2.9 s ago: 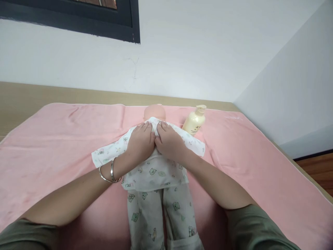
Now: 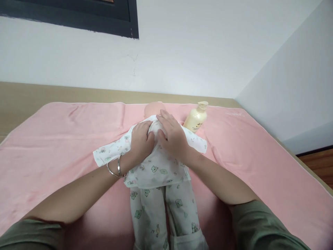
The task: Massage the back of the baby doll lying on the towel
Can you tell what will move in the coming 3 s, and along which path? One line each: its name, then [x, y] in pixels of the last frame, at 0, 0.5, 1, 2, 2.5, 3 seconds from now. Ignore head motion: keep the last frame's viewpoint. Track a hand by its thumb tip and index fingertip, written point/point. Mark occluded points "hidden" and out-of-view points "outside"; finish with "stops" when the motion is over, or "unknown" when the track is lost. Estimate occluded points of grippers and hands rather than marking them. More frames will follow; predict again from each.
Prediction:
right hand: [161, 129]/[154, 115] [162, 127]/[154, 116] [159, 130]/[152, 120] [176, 159]/[166, 133] [193, 102]/[200, 89] [189, 101]/[194, 102]

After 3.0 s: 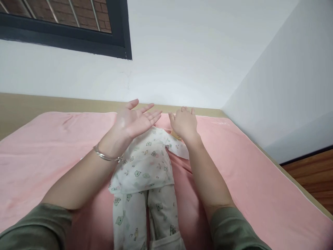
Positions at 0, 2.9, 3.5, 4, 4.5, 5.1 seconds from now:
right hand: [171, 111]/[178, 111] [104, 195]/[104, 130] [88, 238]/[83, 169] [131, 148]/[130, 127] [146, 137]/[149, 126] [144, 136]/[146, 126]

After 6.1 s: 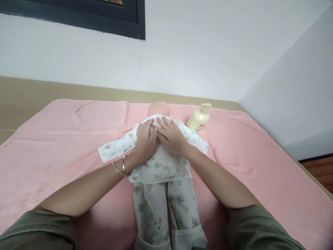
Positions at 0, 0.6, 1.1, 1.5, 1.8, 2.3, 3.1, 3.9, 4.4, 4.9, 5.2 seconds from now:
left hand: [154, 128]/[155, 120] [155, 129]/[157, 120] [154, 125]/[156, 119] [159, 135]/[158, 121] [155, 124]/[156, 119] [155, 126]/[155, 124] [154, 123]/[155, 129] [155, 126]/[158, 126] [158, 130]/[158, 123] [154, 125]/[157, 126] [162, 135]/[162, 125]
right hand: [157, 135]/[152, 125] [158, 140]/[152, 126] [155, 145]/[151, 130] [163, 127]/[163, 116] [160, 135]/[162, 123] [164, 130]/[164, 128] [159, 135]/[161, 123] [164, 129]/[163, 129] [167, 126]/[165, 121] [159, 136]/[159, 123] [165, 125]/[164, 121]

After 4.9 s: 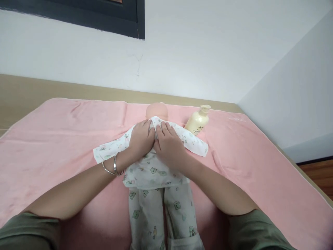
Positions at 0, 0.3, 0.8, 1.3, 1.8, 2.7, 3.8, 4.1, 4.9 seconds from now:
left hand: [152, 126]/[154, 128] [159, 137]/[159, 127] [155, 132]/[155, 128] [152, 128]/[153, 131] [157, 134]/[159, 134] [153, 128]/[154, 128] [153, 129]/[153, 127] [159, 137]/[159, 128] [154, 131]/[155, 134]
right hand: [156, 138]/[156, 125] [162, 126]/[162, 122] [162, 130]/[161, 124] [159, 134]/[161, 125] [163, 128]/[162, 125] [161, 129]/[162, 124] [159, 134]/[158, 127] [163, 125]/[163, 126] [162, 130]/[161, 128]

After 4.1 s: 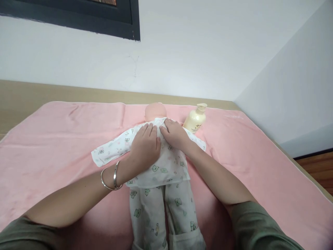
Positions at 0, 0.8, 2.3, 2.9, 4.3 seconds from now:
left hand: [158, 137]/[158, 127] [152, 130]/[153, 133] [150, 129]/[152, 129] [150, 129]/[151, 124] [167, 109]/[169, 109]
right hand: [162, 125]/[162, 125] [160, 130]/[159, 128] [160, 129]/[157, 118] [156, 132]/[151, 125] [180, 151]/[176, 149]

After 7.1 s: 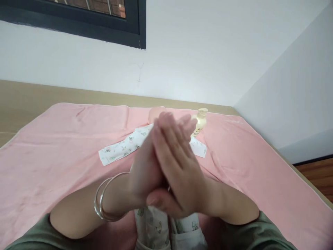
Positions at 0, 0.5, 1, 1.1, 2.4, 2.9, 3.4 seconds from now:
baby doll in white patterned pajamas: [152, 215] [152, 215] [152, 215] [152, 215] [163, 169] stops
right hand: [152, 203]/[154, 123] outside/[152, 152] [178, 129]/[165, 105] [170, 127]/[162, 111] [159, 139]/[158, 127] [159, 139]/[158, 126] [164, 129]/[168, 122]

